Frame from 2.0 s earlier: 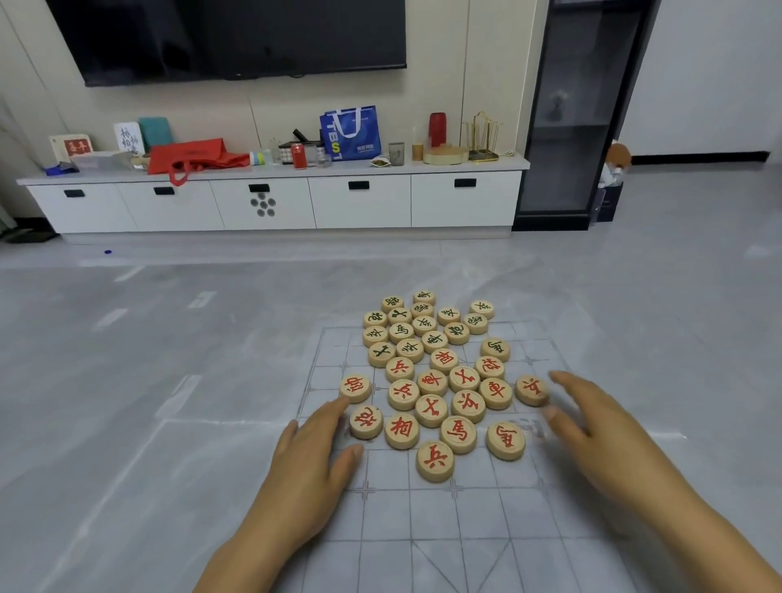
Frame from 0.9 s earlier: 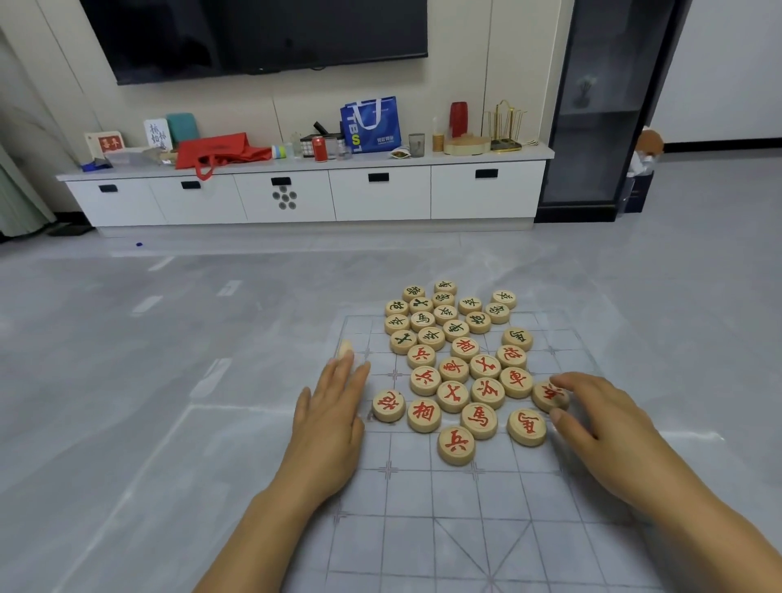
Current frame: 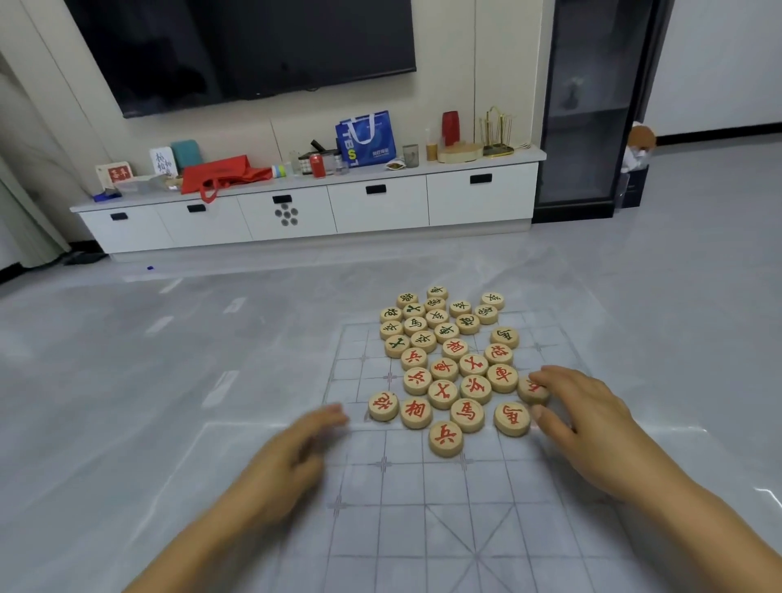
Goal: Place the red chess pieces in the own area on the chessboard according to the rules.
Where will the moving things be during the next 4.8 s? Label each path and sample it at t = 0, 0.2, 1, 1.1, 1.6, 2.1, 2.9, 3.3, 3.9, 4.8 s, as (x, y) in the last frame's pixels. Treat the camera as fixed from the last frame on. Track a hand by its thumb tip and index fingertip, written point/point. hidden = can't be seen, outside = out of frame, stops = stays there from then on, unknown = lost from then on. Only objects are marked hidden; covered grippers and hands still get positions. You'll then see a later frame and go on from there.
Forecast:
red general chess piece (帥): (397, 492) (422, 552) outside outside outside outside outside outside outside outside
left hand: (323, 457)/(371, 414) (431, 545)/(460, 488) outside outside outside/(497, 540) outside/(477, 579) outside outside/(483, 583) outside/(492, 566) outside/(489, 521)
right hand: (529, 394)/(523, 358) (514, 403)/(503, 365) (487, 522)/(457, 512) (493, 524)/(463, 511) (498, 588)/(470, 541) outside/(485, 562) outside/(459, 549) outside/(449, 552) outside/(471, 581) (520, 489)/(507, 457)

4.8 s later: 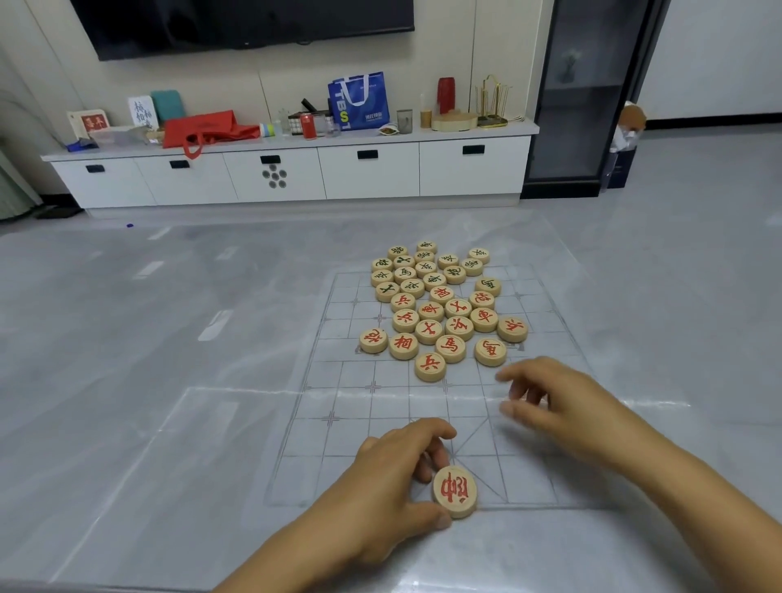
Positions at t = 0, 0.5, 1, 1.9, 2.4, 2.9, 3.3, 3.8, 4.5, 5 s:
red advisor chess piece (士): (429, 331) (429, 331) (429, 340) (376, 374) (357, 418) (368, 448) (373, 467) (385, 487) (407, 494) (408, 488)
red advisor chess piece (士): (458, 308) (458, 308) (456, 302) hidden hidden (553, 434) (539, 463) (536, 488) (516, 495) (511, 497)
red elephant chess piece (相): (403, 346) (403, 346) (382, 352) (347, 361) stops
red chariot chess piece (車): (484, 319) (484, 319) (498, 325) (522, 334) stops
left hand: (461, 505)/(466, 420) (413, 336)/(419, 309) (432, 348)/(435, 331) (380, 398)/(392, 355) (353, 410)/(370, 399) (375, 456)/(387, 409) (383, 480)/(396, 435) (402, 506)/(408, 455) (439, 527)/(408, 476) (431, 515)/(432, 438)
right hand: (494, 399)/(484, 374) (498, 339)/(490, 307) (484, 331)/(465, 297) (545, 312)/(520, 308) (597, 379)/(579, 378) (551, 449)/(561, 424) (521, 482)/(518, 438) (514, 513)/(517, 465) (492, 517)/(487, 461) (485, 521)/(483, 461)

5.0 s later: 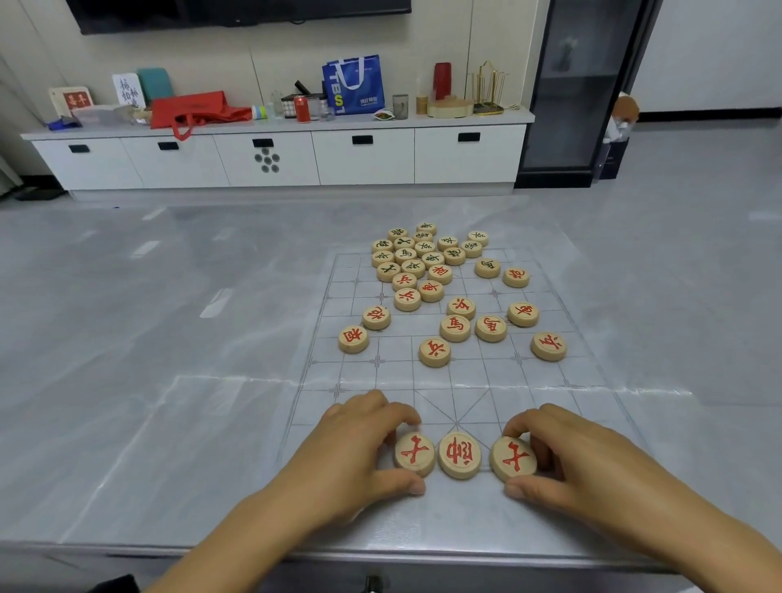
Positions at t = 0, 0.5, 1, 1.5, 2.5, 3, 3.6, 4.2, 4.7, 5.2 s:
red elephant chess piece (相): (353, 339) (353, 339) (353, 339) (353, 339) (353, 339) (353, 339) (353, 339) (369, 341) (374, 343) (375, 344)
left hand: (438, 475)/(437, 406) (485, 470)/(482, 411) (428, 470)/(435, 416) (438, 471)/(440, 421) (439, 480)/(441, 416) (424, 427)/(417, 384) (356, 344)/(334, 317) (375, 341)/(374, 306) (390, 337)/(370, 293) (398, 348)/(379, 297)
right hand: (490, 479)/(487, 426) (492, 479)/(489, 432) (491, 479)/(487, 424) (494, 481)/(493, 429) (496, 485)/(495, 434) (539, 401)/(512, 372) (554, 325)/(560, 302) (546, 316)/(542, 294) (547, 319)/(530, 289) (538, 323)/(520, 290)

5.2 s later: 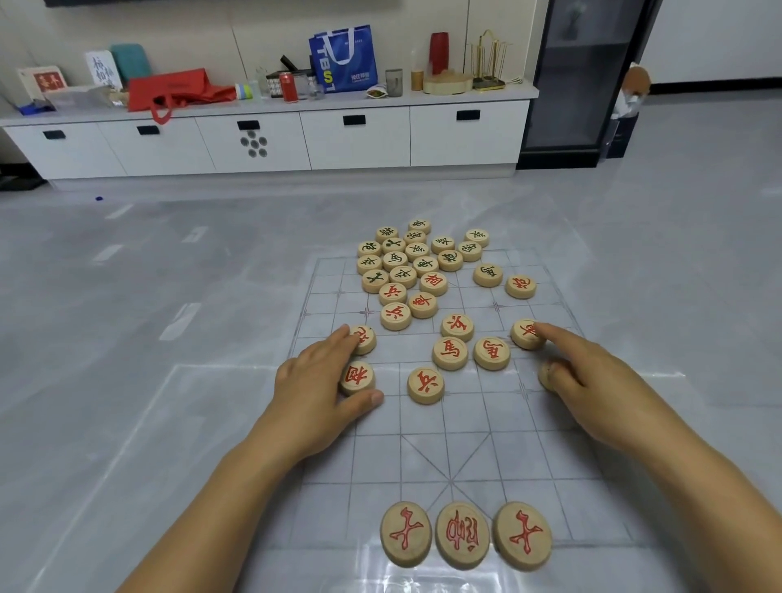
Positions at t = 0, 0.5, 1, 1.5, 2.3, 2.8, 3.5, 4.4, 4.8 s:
red elephant chess piece (相): (357, 377) (356, 377) (356, 389) (352, 388) (347, 377) (356, 395) stops
red cannon chess piece (炮): (362, 339) (362, 342) (385, 365) (388, 376) stops
red chariot chess piece (車): (528, 334) (527, 334) (522, 351) (518, 362) (518, 362) (514, 379) stops
left hand: (384, 381)/(363, 318) (380, 380)/(363, 324) (392, 407)/(392, 352) (375, 401)/(370, 351) (350, 381)/(348, 339) (361, 407)/(357, 347) (361, 403)/(365, 356) (362, 406)/(366, 360) (358, 409)/(360, 357)
right hand: (548, 353)/(527, 310) (546, 352)/(523, 314) (554, 354)/(522, 340) (544, 358)/(527, 318) (539, 369)/(536, 326) (506, 386)/(506, 341) (601, 344)/(573, 321) (547, 355)/(532, 330) (443, 286)/(418, 273)

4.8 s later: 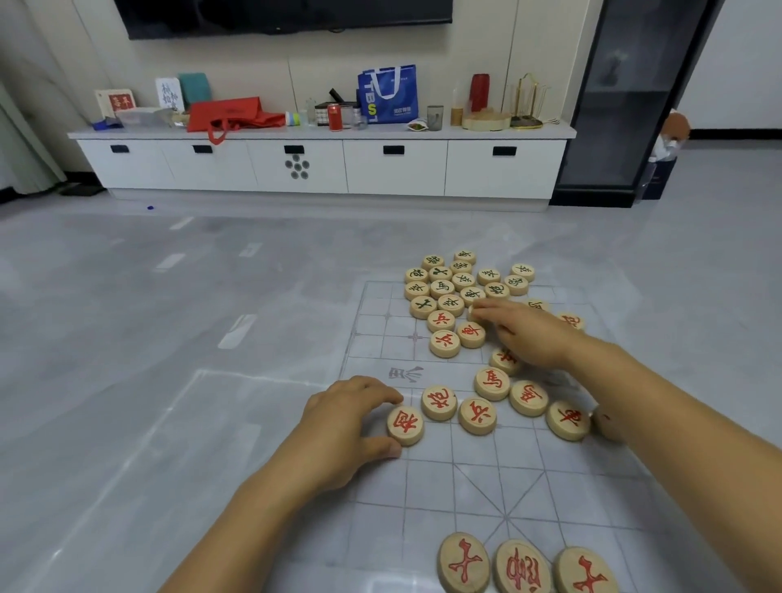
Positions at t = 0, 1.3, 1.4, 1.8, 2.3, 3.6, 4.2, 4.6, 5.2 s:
red elephant chess piece (相): (406, 424) (393, 525) (393, 538) (398, 547) stops
red elephant chess piece (相): (478, 314) (663, 533) (657, 569) outside (645, 587) (643, 583) stops
left hand: (409, 434)/(411, 382) (402, 559)/(420, 500) (408, 574)/(420, 520) outside/(415, 523) (408, 584)/(423, 528) (421, 592)/(430, 516) (422, 445)/(426, 418) (426, 392)/(434, 360) (458, 380)/(465, 351)
right hand: (492, 318)/(465, 303) (661, 552)/(641, 495) outside/(640, 548) outside/(635, 565) outside/(629, 564) outside/(628, 563) (671, 448)/(662, 433) (616, 404)/(604, 374) (523, 402)/(502, 375)

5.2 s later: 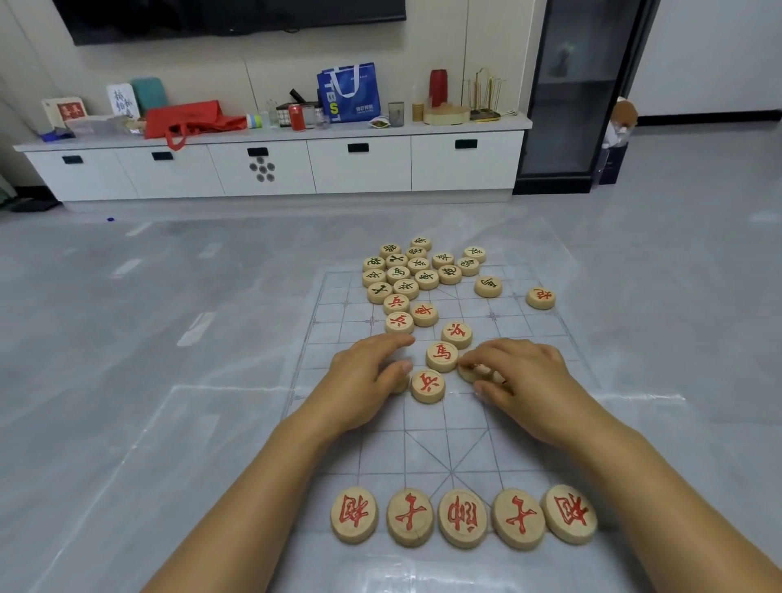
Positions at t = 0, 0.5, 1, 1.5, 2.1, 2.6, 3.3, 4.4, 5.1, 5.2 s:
red horse chess piece (馬): (441, 356) (386, 346) (322, 436) (310, 455) (292, 506) (294, 511) (296, 516) (296, 516) (293, 527) (293, 527)
red horse chess piece (馬): (472, 368) (459, 395) (550, 444) (575, 451) (618, 509) (620, 517) (629, 532) stops
left hand: (410, 354)/(417, 328) (387, 346)/(397, 335) (311, 426)/(329, 416) (307, 470)/(318, 437) (297, 538)/(296, 488) (294, 546)/(309, 486) (300, 550)/(305, 500) (299, 551)/(308, 499) (314, 499)/(319, 442) (340, 464)/(328, 431)
right hand: (469, 369)/(450, 347) (450, 389)/(436, 356) (544, 456)/(524, 424) (561, 465)/(545, 419) (646, 559)/(589, 452) (654, 577)/(590, 451) outside/(601, 479) outside/(598, 475) (628, 461)/(578, 428) (569, 428)/(541, 406)

